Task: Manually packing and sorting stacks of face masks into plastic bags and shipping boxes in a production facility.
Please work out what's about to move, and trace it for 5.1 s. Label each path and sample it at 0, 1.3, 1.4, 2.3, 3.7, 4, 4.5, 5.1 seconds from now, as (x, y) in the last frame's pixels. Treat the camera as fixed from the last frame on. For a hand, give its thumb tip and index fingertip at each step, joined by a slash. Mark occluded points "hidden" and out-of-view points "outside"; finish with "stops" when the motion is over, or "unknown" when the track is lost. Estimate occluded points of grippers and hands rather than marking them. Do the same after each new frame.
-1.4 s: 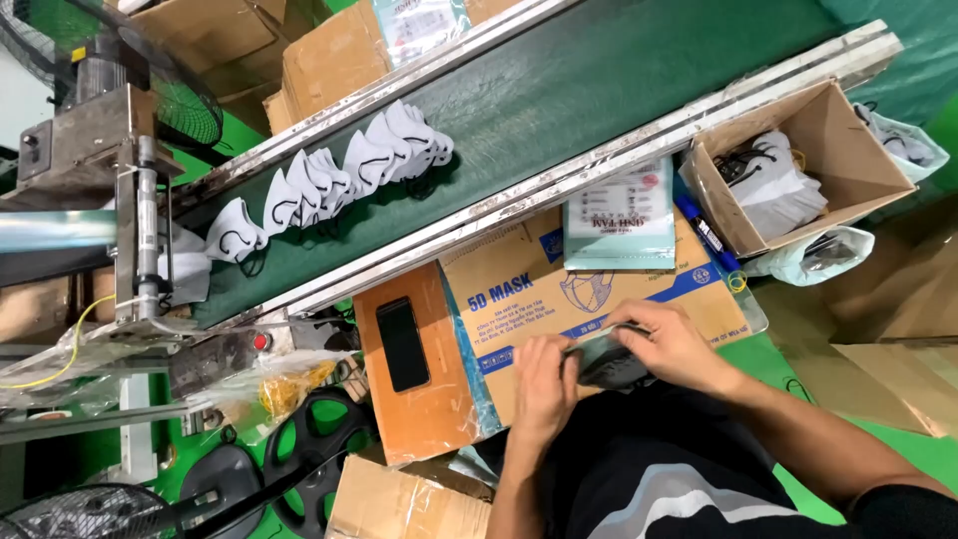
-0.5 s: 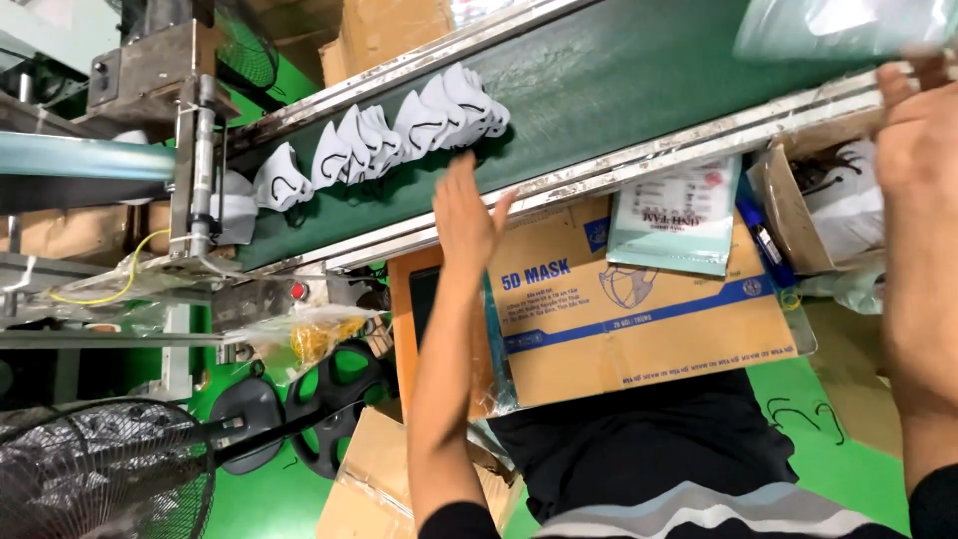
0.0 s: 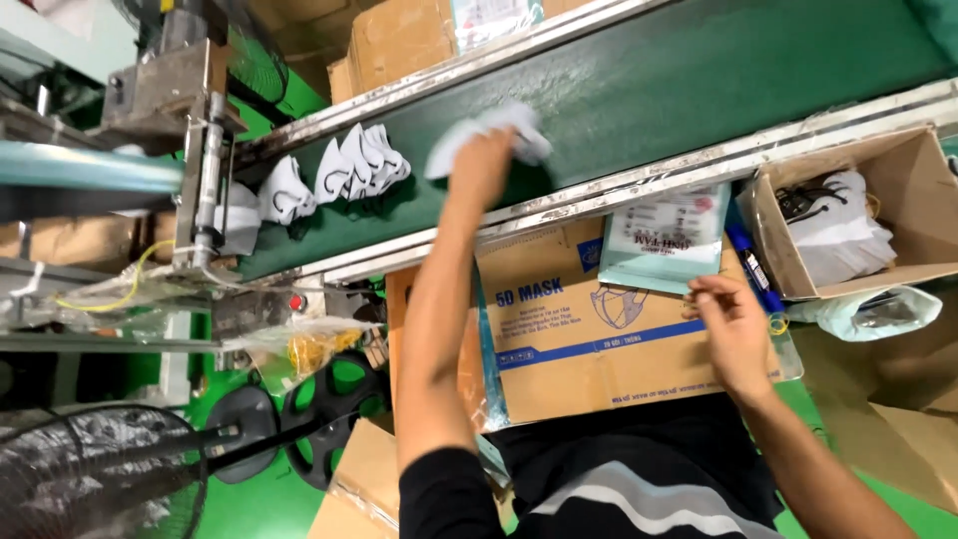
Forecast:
stack of white face masks: (491, 139) (574, 337) (582, 344) (616, 364) (649, 391) (638, 397) stops
printed plastic mask bag: (663, 237) (690, 237) (685, 239) (590, 294) (642, 377) (633, 386) stops
left hand: (501, 152)/(511, 137) (559, 351)/(558, 343) (566, 355)/(567, 351) (608, 362)/(602, 340) (613, 372)/(605, 348) (604, 378)/(604, 364) (607, 379)/(608, 371) (608, 381)/(606, 372)
right hand: (700, 297)/(702, 281) (694, 292)/(692, 270) (694, 294)/(689, 277) (628, 370)/(635, 355) (640, 355)/(638, 343) (632, 368)/(628, 352) (627, 376)/(623, 368) (633, 371)/(632, 361)

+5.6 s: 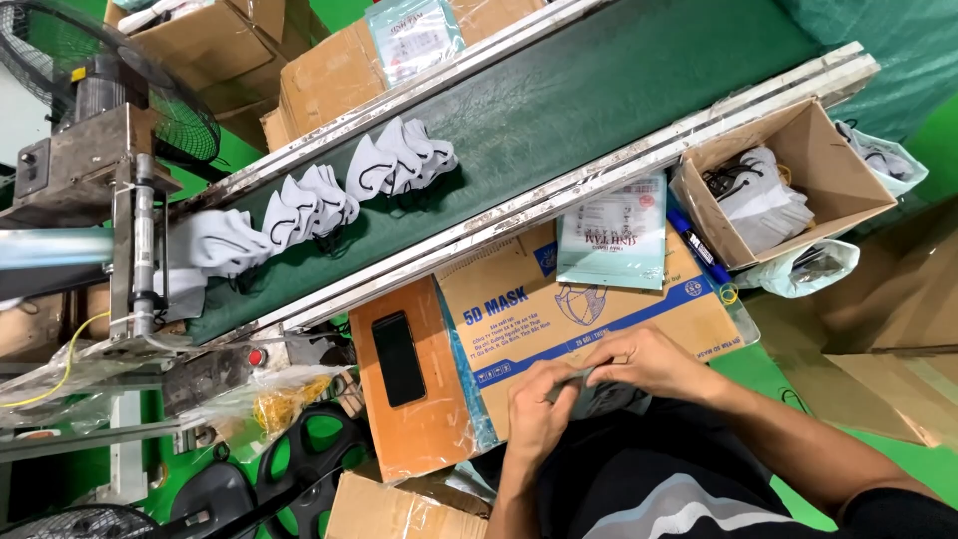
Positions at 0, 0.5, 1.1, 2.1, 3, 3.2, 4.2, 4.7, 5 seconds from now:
stack of white face masks: (401, 160) (401, 160) (401, 160) (435, 111) (568, 307) (539, 343) (577, 323) (593, 321) (606, 348)
printed plastic mask bag: (612, 232) (612, 232) (612, 232) (612, 232) (612, 232) (612, 232) (620, 231) (584, 258) (587, 281)
left hand: (576, 383)/(574, 374) (573, 378)/(573, 366) (573, 377)/(573, 369) (473, 171)/(423, 123) (557, 332)/(528, 286) (547, 372)/(500, 319) (553, 337)/(544, 316) (579, 330)/(587, 319) (584, 342)/(575, 348)
right hand: (593, 381)/(586, 369) (591, 365)/(587, 357) (602, 355)/(597, 350) (798, 99)/(796, 95) (575, 313)/(567, 285) (555, 356)/(533, 294) (644, 284)/(634, 270) (620, 323)/(612, 311) (617, 302)/(618, 293)

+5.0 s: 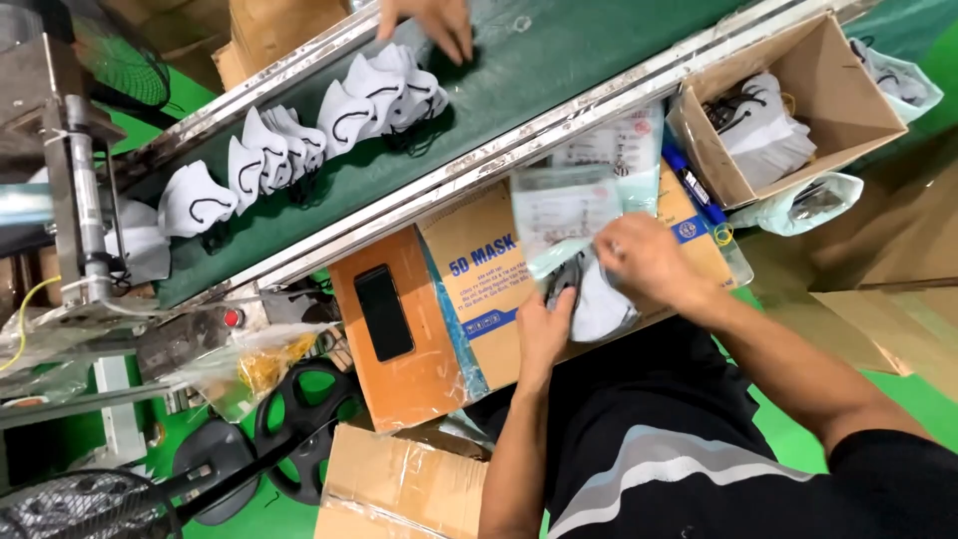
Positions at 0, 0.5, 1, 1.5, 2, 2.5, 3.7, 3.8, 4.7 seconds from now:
stack of white face masks: (590, 295) (580, 299) (571, 250) (580, 273) (599, 334) (595, 342) (599, 344) (600, 344) (602, 314)
printed plastic mask bag: (569, 222) (546, 243) (564, 223) (541, 283) (552, 345) (553, 356) (561, 359) (562, 358) (565, 324)
left hand: (568, 290)/(559, 296) (569, 308)/(559, 294) (549, 282)/(551, 276) (515, 284)/(519, 278) (562, 320)/(538, 295) (573, 324)/(569, 313) (584, 328)/(578, 312) (579, 327)/(577, 313) (560, 309)/(555, 305)
right hand: (602, 248)/(603, 238) (589, 281)/(580, 256) (578, 283)/(574, 263) (609, 379)/(590, 374) (605, 300)/(598, 287) (602, 312)/(598, 301) (605, 306)/(597, 298) (605, 305)/(599, 298) (620, 268)/(617, 262)

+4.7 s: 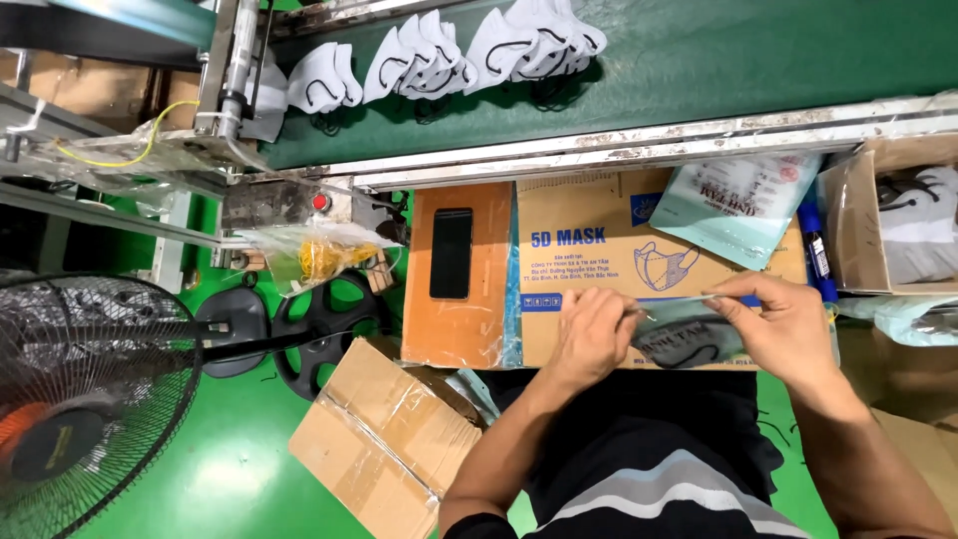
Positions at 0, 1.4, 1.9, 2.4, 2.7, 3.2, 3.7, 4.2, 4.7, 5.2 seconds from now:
stack of white face masks: (536, 43) (673, 248) (591, 267) (588, 267) (568, 227) (706, 265) (654, 284) (662, 273) (687, 237) (616, 345)
printed plastic mask bag: (733, 205) (733, 205) (733, 205) (733, 205) (736, 197) (704, 216) (674, 248) (704, 195) (690, 230) (641, 326)
left hand: (640, 318)/(636, 312) (623, 283)/(671, 249) (594, 309)/(560, 245) (573, 279)/(544, 252) (554, 234)/(496, 183) (672, 273)/(672, 257) (639, 298)/(632, 292) (628, 300)/(622, 279) (609, 264)/(634, 259) (579, 337)/(586, 320)
right hand: (714, 302)/(713, 295) (679, 247)/(697, 200) (594, 317)/(612, 230) (683, 255)/(691, 232) (724, 244)/(727, 227) (700, 267)/(698, 248) (669, 303)/(668, 283) (682, 260)/(684, 239) (654, 308)/(654, 309) (635, 321)/(635, 306)

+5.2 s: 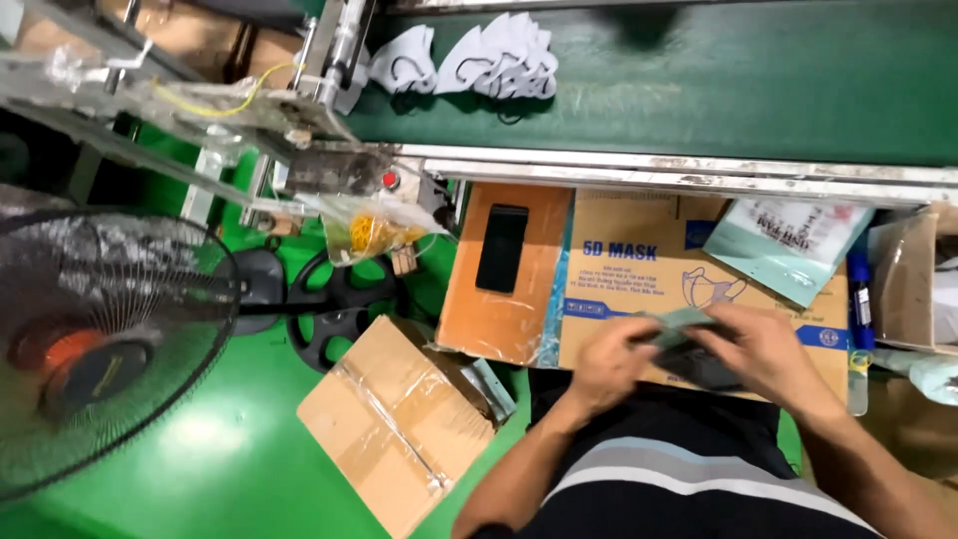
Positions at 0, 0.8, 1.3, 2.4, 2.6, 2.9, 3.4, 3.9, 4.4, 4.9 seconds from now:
stack of white face masks: (695, 356) (666, 351) (656, 334) (653, 322) (672, 331) (676, 344) (682, 354) stops
printed plastic mask bag: (689, 344) (637, 344) (628, 331) (617, 309) (643, 325) (648, 338) (653, 347) (658, 343) (662, 349) (655, 346)
left hand: (638, 346)/(644, 331) (529, 350)/(529, 330) (520, 355)/(520, 334) (807, 495)/(835, 459) (679, 336)/(678, 287) (658, 330)/(664, 322) (666, 329)/(666, 321) (663, 318)/(660, 313) (678, 343)/(686, 323) (672, 324)/(677, 319)
right hand: (694, 337)/(694, 322) (704, 352)/(698, 339) (690, 344)/(679, 333) (677, 316)/(674, 307) (685, 330)/(679, 325) (676, 333)/(673, 323) (684, 324)/(684, 318) (692, 321)/(691, 316) (691, 336)/(691, 326) (690, 329)/(689, 319)

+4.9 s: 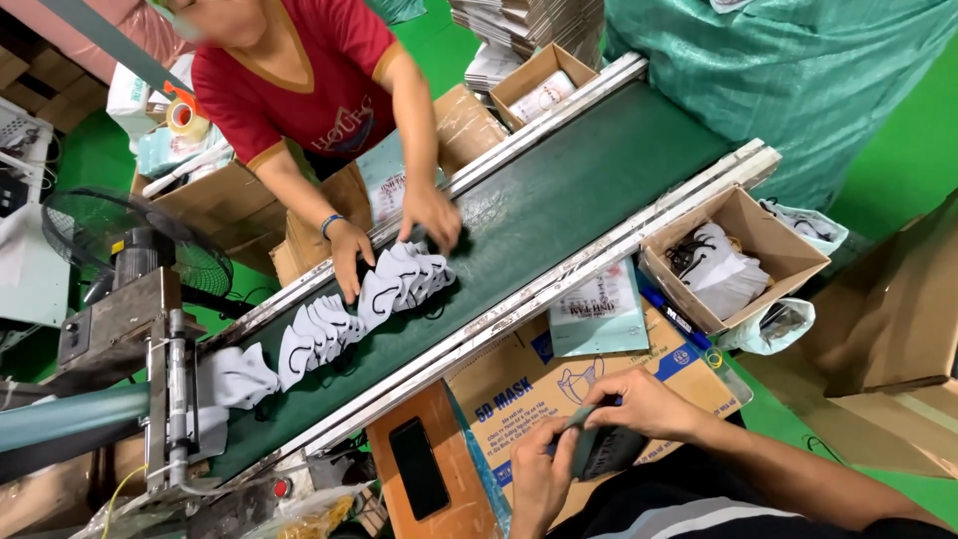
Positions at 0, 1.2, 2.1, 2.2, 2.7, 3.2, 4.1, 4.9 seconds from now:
stack of white face masks: (606, 448) (601, 428) (598, 432) (612, 393) hidden hidden hidden hidden
printed plastic mask bag: (599, 440) (593, 422) (589, 422) (605, 378) hidden hidden hidden hidden
stack of white face masks: (320, 337) (320, 337) (320, 337) (320, 337) (320, 337) (320, 337) (521, 412) (492, 435)
left hand: (574, 433)/(576, 424) (570, 429)/(565, 418) (545, 431)/(534, 435) (551, 431)/(527, 440) outside (439, 323)/(385, 300) (558, 433)/(558, 389) (534, 447)/(503, 407)
right hand: (594, 422)/(589, 414) (595, 404)/(592, 403) (590, 386)/(588, 380) (590, 346)/(591, 338) (593, 283)/(590, 261) (600, 363)/(597, 328) (573, 394)/(561, 342) (553, 440)/(512, 373)

